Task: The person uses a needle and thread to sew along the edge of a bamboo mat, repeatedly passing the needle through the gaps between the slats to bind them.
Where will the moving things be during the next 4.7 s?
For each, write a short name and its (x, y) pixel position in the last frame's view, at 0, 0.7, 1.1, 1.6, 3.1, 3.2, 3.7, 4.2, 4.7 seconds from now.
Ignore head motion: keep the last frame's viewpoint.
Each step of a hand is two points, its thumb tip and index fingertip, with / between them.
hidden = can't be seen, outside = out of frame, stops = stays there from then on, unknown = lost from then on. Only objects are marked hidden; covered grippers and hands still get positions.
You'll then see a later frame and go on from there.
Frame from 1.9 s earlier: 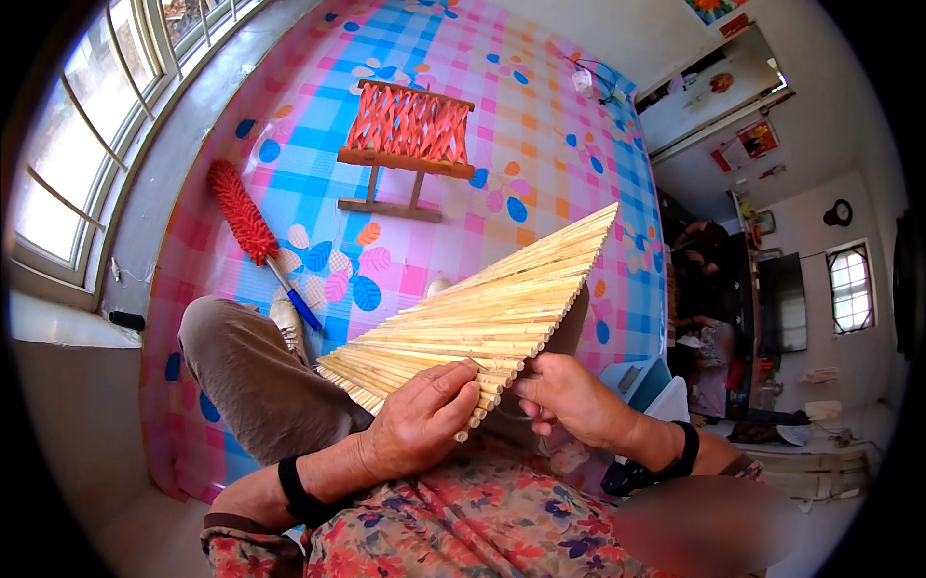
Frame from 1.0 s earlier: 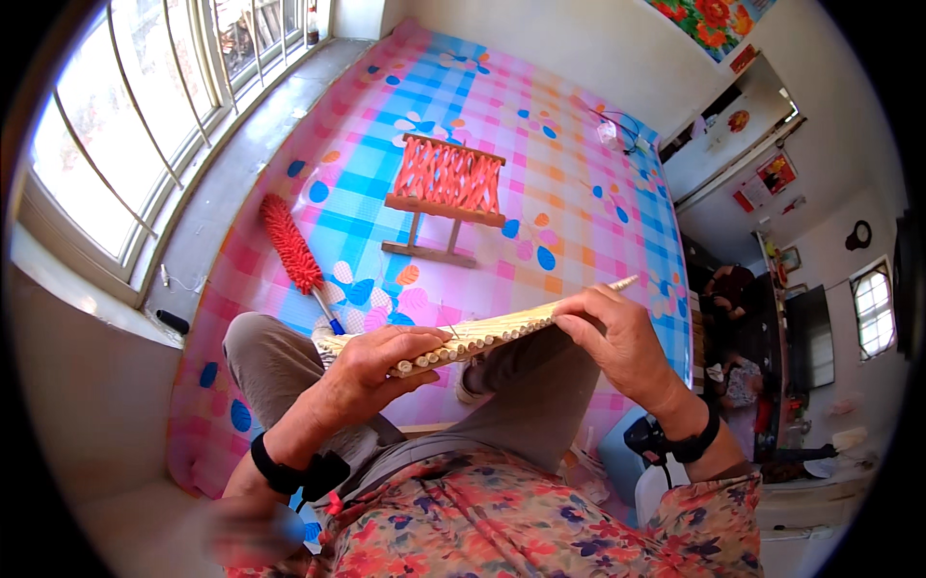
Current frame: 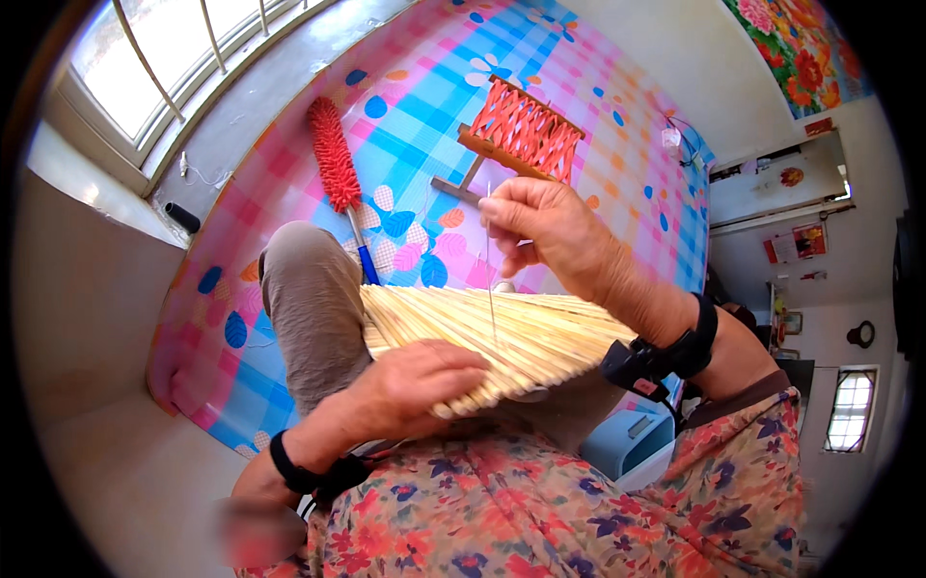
bamboo slat mat: (492, 337) (499, 329) (469, 335) (465, 333) (456, 346) (452, 346) (457, 340) (465, 330) (471, 336)
left hand: (459, 405)/(478, 377) (463, 406)/(495, 367) (458, 418)/(495, 380) (452, 423)/(479, 395) (445, 428)/(460, 396) (443, 427)/(461, 395) (446, 445)/(458, 398) (470, 392)/(484, 375) (450, 472)/(462, 373)
right hand: (486, 200)/(494, 231) (508, 239)/(480, 215) (514, 364)/(498, 360) (500, 367)/(481, 370) (483, 359)/(480, 356) (483, 359)/(482, 356) (500, 361)/(494, 354) (500, 359)/(486, 355) (481, 301)/(480, 334)

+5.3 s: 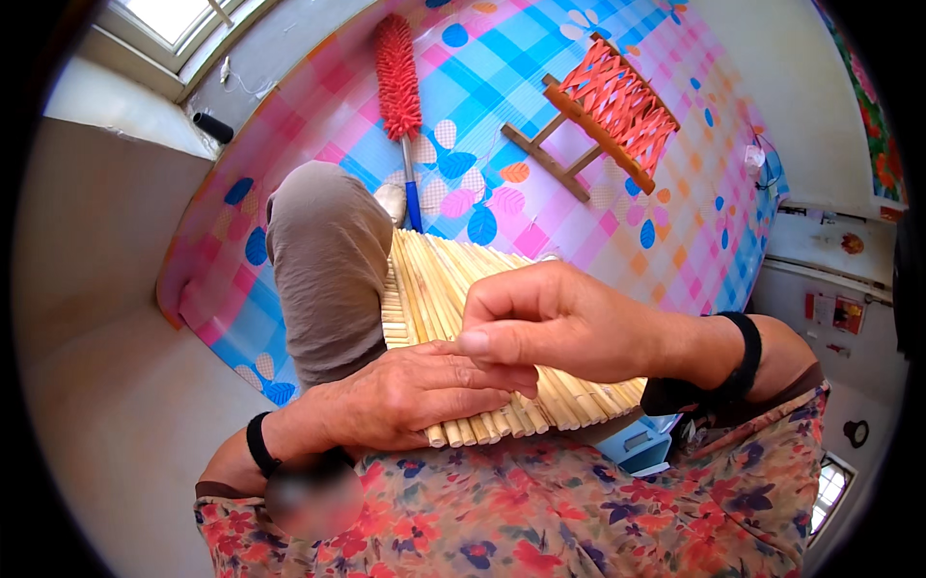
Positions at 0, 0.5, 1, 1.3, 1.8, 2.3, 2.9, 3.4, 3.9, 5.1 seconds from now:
bamboo slat mat: (470, 325) (496, 337) (512, 348) (512, 345) (516, 341) (510, 339) (514, 336) (517, 346) (526, 348) (511, 355)
sewing needle with white thread: (453, 342) (501, 299) hidden hidden hidden hidden hidden hidden hidden hidden
left hand: (458, 423)/(516, 394) (457, 410)/(494, 378) (431, 392)/(446, 376) (430, 406)/(451, 388) (440, 406)/(453, 391) (402, 381)/(406, 346) (418, 351)/(441, 322) (423, 358)/(448, 337) (414, 364)/(439, 341) (439, 408)/(458, 391)
right hand: (467, 342)/(494, 370) (557, 303)/(558, 325) (646, 329)/(652, 323) (609, 373)/(607, 352) (504, 452)/(466, 437) (513, 447)/(473, 432) (498, 463)/(460, 446) (489, 467)/(453, 447) (476, 471)/(438, 455) (665, 375)/(669, 366)

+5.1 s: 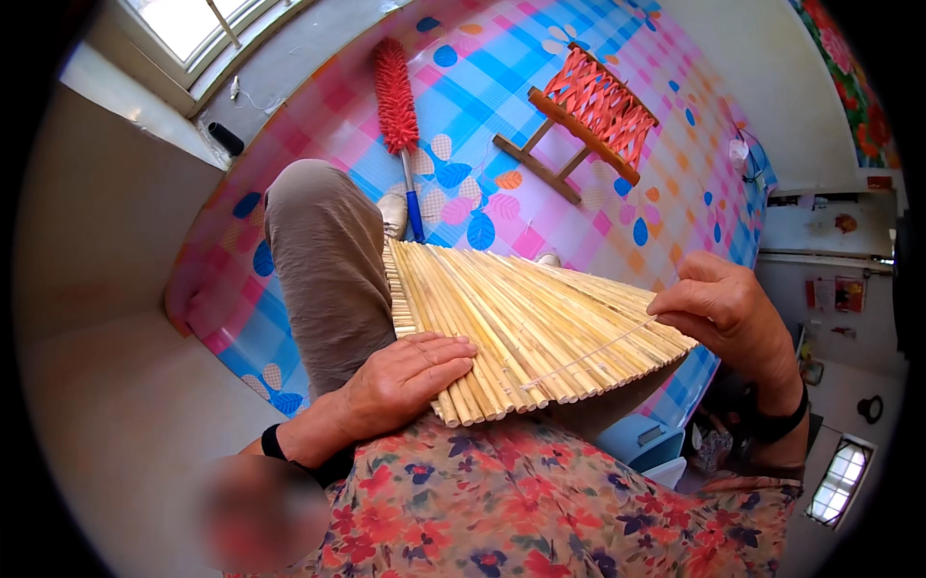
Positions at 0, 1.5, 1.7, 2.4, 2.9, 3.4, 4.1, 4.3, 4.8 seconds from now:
bamboo slat mat: (514, 325) (535, 321) (535, 321) (531, 322) (520, 316) (521, 316) (516, 312) (515, 312) (485, 306)
sewing needle with white thread: hidden (758, 236) (759, 226) (672, 180) (541, 354) (521, 390) (530, 380) (531, 376) (527, 362)
left hand: (446, 384)/(465, 363) (460, 391)/(478, 370) (461, 391)/(475, 370) (460, 388)/(474, 376) (461, 391)/(474, 377) (469, 403)/(472, 377) (470, 398)/(474, 376) (469, 396)/(475, 375) (471, 374)/(480, 353)
right hand: (663, 323)/(664, 311) (761, 232)/(767, 230) (765, 218)/(765, 215) (672, 176)/(646, 86) (571, 354)/(557, 350) (569, 387)/(548, 385) (582, 378)/(548, 384) (585, 373)/(559, 377) (576, 358)/(566, 355)

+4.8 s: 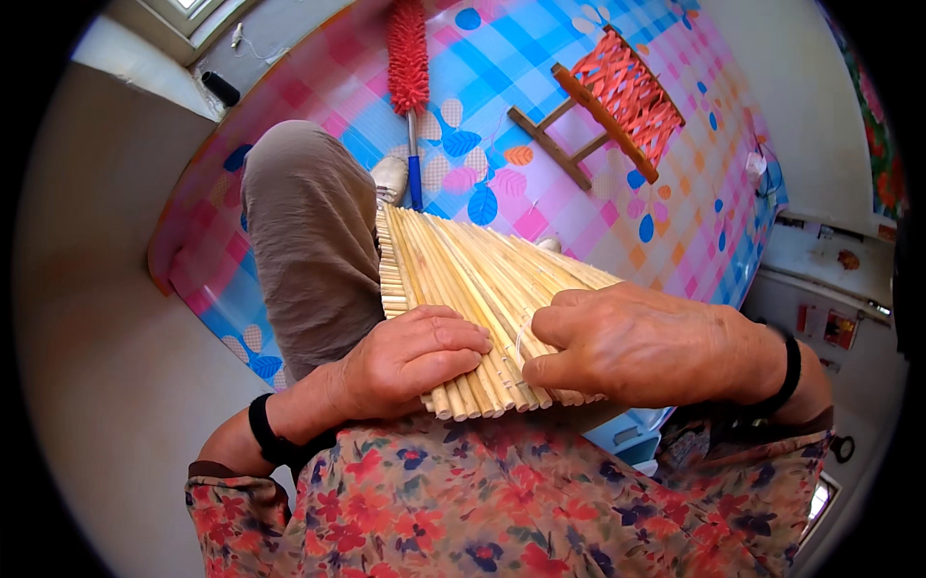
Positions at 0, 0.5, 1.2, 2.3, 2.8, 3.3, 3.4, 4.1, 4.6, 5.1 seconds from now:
bamboo slat mat: (485, 303) (570, 243) (555, 182) (543, 170) (537, 166) (535, 162) (539, 163) (539, 160) (546, 149) (599, 168)
sewing needle with white thread: (522, 371) (618, 196) hidden (612, 129) hidden hidden hidden hidden hidden hidden
left hand: (460, 373)/(473, 354) (547, 219)/(560, 179) (558, 106)/(560, 91) (559, 104)/(555, 103) (558, 101)/(558, 102) (566, 98)/(561, 99) (568, 98)/(561, 98) (561, 106)/(560, 105) (571, 79)/(570, 72) (637, 68)/(631, 70)
right hand: (575, 376)/(564, 370) (644, 200)/(623, 196) (631, 128)/(609, 118) (637, 133)/(612, 118) (630, 136)/(603, 120) (630, 129)/(610, 115) (630, 126)/(611, 111) (616, 135)/(601, 122) (631, 108)/(616, 103) (677, 115)/(665, 116)

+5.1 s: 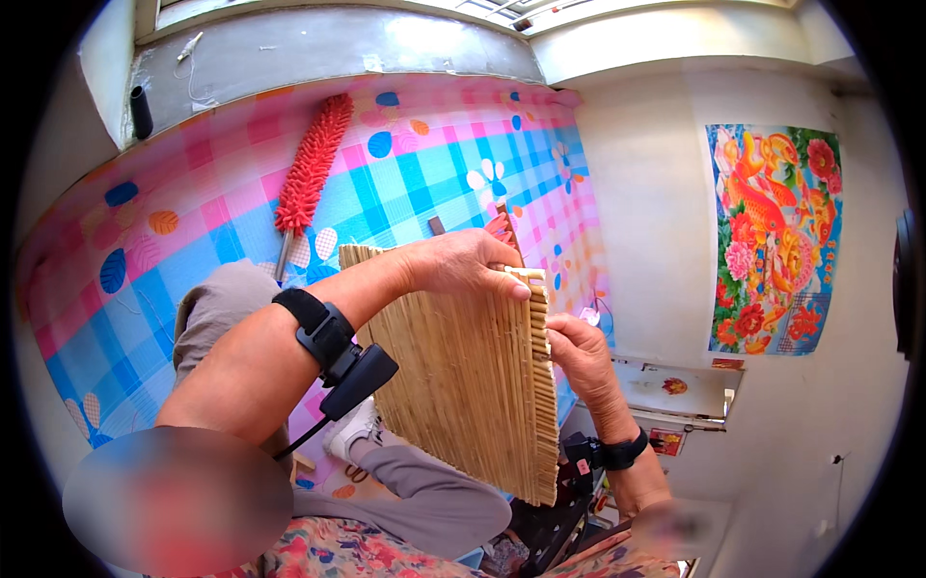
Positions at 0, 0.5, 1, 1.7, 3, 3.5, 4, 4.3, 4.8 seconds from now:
left hand: (528, 302)/(517, 287) (534, 309)/(521, 299) (529, 324)/(521, 308) (529, 326)/(514, 312) (528, 329)/(514, 313) (521, 330)/(509, 310) (512, 326)/(503, 307) (512, 327)/(505, 308) (516, 332)/(510, 311)
right hand: (543, 334)/(531, 330) (544, 347)/(535, 345) (541, 361)/(541, 353) (544, 365)/(535, 356) (550, 367)/(537, 357) (544, 369)/(534, 355) (537, 363)/(534, 351) (534, 363)/(529, 355) (544, 366)/(533, 358)

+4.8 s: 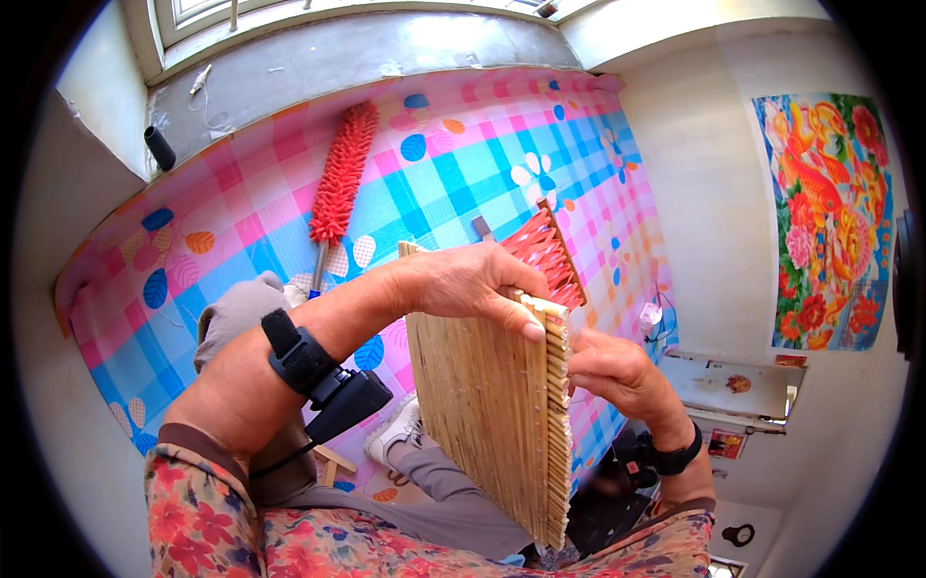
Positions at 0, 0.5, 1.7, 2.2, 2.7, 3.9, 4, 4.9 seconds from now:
bamboo slat mat: (489, 400) (487, 398) (484, 391) (489, 391) (497, 378) (522, 380) (523, 381) (504, 414)
left hand: (536, 344)/(536, 319) (538, 341)/(536, 314) (539, 328)/(538, 305) (547, 330)/(544, 305) (584, 322)/(565, 302) (638, 350)/(621, 324) (641, 355)/(624, 328) (545, 389)/(558, 347)
right hand: (572, 381)/(560, 373) (572, 379)/(566, 370) (575, 371)/(565, 357) (571, 370)/(566, 356) (591, 362)/(590, 356) (641, 402)/(656, 346) (647, 409)/(652, 355) (597, 419)/(589, 403)

